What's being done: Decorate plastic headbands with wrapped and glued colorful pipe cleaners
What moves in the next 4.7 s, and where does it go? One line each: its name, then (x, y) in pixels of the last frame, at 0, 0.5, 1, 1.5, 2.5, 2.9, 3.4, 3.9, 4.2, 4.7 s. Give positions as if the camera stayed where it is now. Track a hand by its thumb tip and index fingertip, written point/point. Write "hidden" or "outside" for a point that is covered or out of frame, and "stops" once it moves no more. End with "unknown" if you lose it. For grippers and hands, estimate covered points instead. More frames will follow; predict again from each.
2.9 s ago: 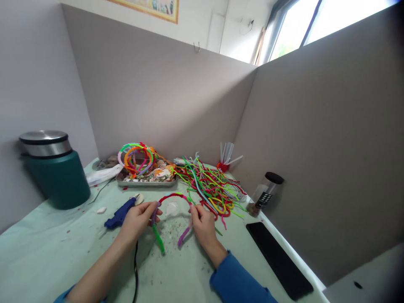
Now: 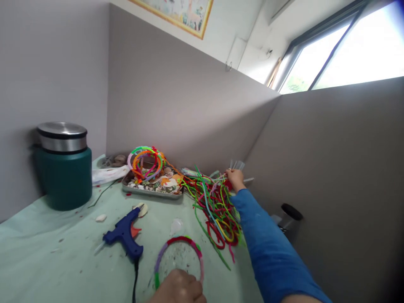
pale pink pipe cleaner with red bits: (218, 175) (234, 170) (237, 168) (239, 162) (193, 215) (187, 215) (175, 187) (186, 201) (192, 200) (187, 235)
left hand: (210, 302)/outside (204, 297)/outside (203, 296)/outside (202, 294)/outside (185, 237)/(182, 236) (179, 234)/(175, 233) (163, 218)/(159, 213) (171, 224)/(165, 220) (172, 225)/(169, 222) (181, 242)/(182, 238)
right hand: (228, 171)/(226, 175) (249, 152)/(246, 156) (263, 144)/(258, 146) (260, 134)/(259, 139) (185, 246)/(173, 226) (203, 218)/(193, 199) (227, 203)/(219, 192) (243, 209)/(237, 198) (248, 211)/(243, 202) (196, 223)/(192, 231)

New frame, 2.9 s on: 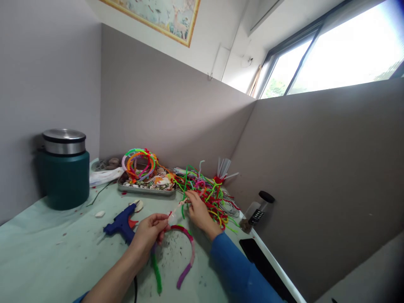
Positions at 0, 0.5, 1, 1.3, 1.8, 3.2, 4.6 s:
pale pink pipe cleaner with red bits: (179, 205) (167, 182) (177, 192) (182, 192) (179, 220) (178, 221) (176, 194)
left hand: (172, 219)/(169, 220) (157, 207)/(154, 205) (164, 211)/(160, 210) (166, 212)/(163, 212) (174, 226)/(175, 224) (181, 232)/(179, 233) (172, 216)/(169, 217)
right hand: (193, 208)/(184, 192) (215, 195)/(207, 186) (228, 199)/(223, 190) (231, 199)/(228, 192) (186, 210)/(183, 218) (179, 221)/(177, 227) (225, 214)/(221, 211)

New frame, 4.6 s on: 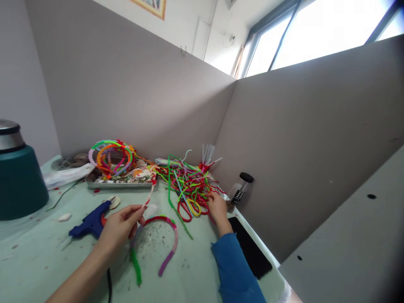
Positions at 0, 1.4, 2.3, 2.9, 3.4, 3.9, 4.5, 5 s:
pale pink pipe cleaner with red bits: (153, 185) (151, 186) (133, 180) (161, 188) (160, 188) (154, 185) (195, 177) hidden
orange pipe cleaner: hidden hidden hidden hidden hidden (214, 182) (217, 195) (154, 212)
scissors with red and yellow handles: (187, 206) (187, 206) (202, 219) stops
left hand: (148, 208)/(147, 210) (145, 208)/(147, 211) (135, 201)/(135, 203) (152, 212)/(150, 214) (152, 212)/(151, 215) (147, 208)/(146, 212) (198, 202)/(189, 193) (158, 210)/(152, 222)

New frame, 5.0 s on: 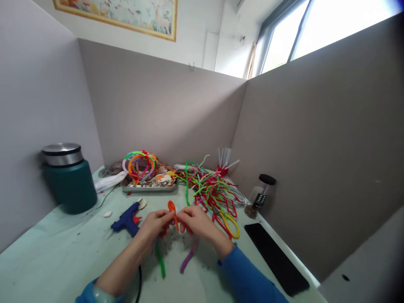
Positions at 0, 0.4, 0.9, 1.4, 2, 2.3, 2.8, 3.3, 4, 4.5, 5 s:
orange pipe cleaner: (174, 212) (163, 230) (170, 216) (171, 214) (171, 215) (175, 221) (176, 217) (180, 215) (177, 216) stops
left hand: (177, 211)/(173, 221) (163, 228)/(157, 239) (174, 216)/(167, 226) (172, 215)/(168, 222) (175, 211)/(172, 220) (176, 221)/(174, 231) (173, 217)/(175, 221) (178, 219)/(180, 222) (180, 219)/(178, 225) (178, 217)/(178, 221) (175, 216)/(173, 222)
right hand: (179, 215)/(177, 224) (186, 211)/(185, 217) (174, 221)/(173, 225) (179, 215)/(180, 220) (175, 218)/(177, 224) (178, 218)/(179, 221) (178, 215)/(180, 219) (185, 210)/(185, 214) (182, 212)/(182, 216) (180, 213)/(182, 216) (184, 213)/(190, 215)

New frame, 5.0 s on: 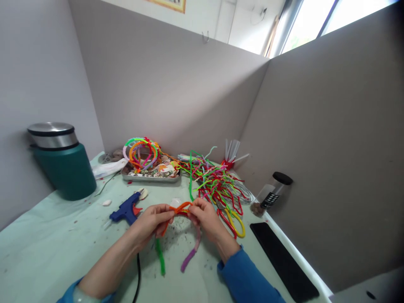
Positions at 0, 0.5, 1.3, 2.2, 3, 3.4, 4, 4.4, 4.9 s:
right hand: (188, 209)/(194, 211) (192, 202)/(194, 210) (181, 211)/(186, 216) (177, 215)/(180, 223) (179, 214)/(181, 218) (184, 212)/(184, 214) (190, 206)/(190, 204) (184, 208)/(184, 211) (183, 209)/(184, 215)

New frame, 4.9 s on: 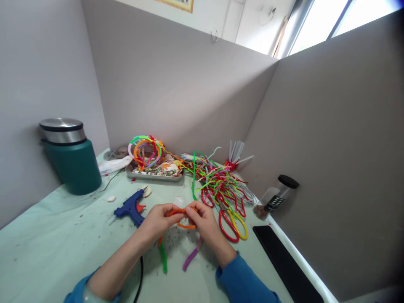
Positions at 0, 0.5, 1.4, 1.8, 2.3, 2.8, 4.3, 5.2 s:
orange pipe cleaner: (181, 212) (186, 212) (197, 207) (201, 211) (199, 231) (196, 207) (190, 192) (186, 183)
scissors with red and yellow handles: (230, 220) (230, 220) (230, 220) (230, 220) (230, 220) (230, 220) (228, 224) (234, 251)
left hand: (186, 213)/(184, 217) (189, 228)/(191, 229) (189, 213)/(187, 222) (191, 225)/(189, 235) (177, 198)/(184, 207) (185, 213)/(185, 221) (182, 209)/(179, 214) (179, 206)/(180, 208)
right hand: (186, 208)/(187, 214) (192, 205)/(193, 211) (215, 190)/(217, 198) (216, 190)/(218, 197) (195, 202)/(194, 210) (195, 203)/(196, 210) (229, 222)/(229, 218) (229, 252)/(223, 236)

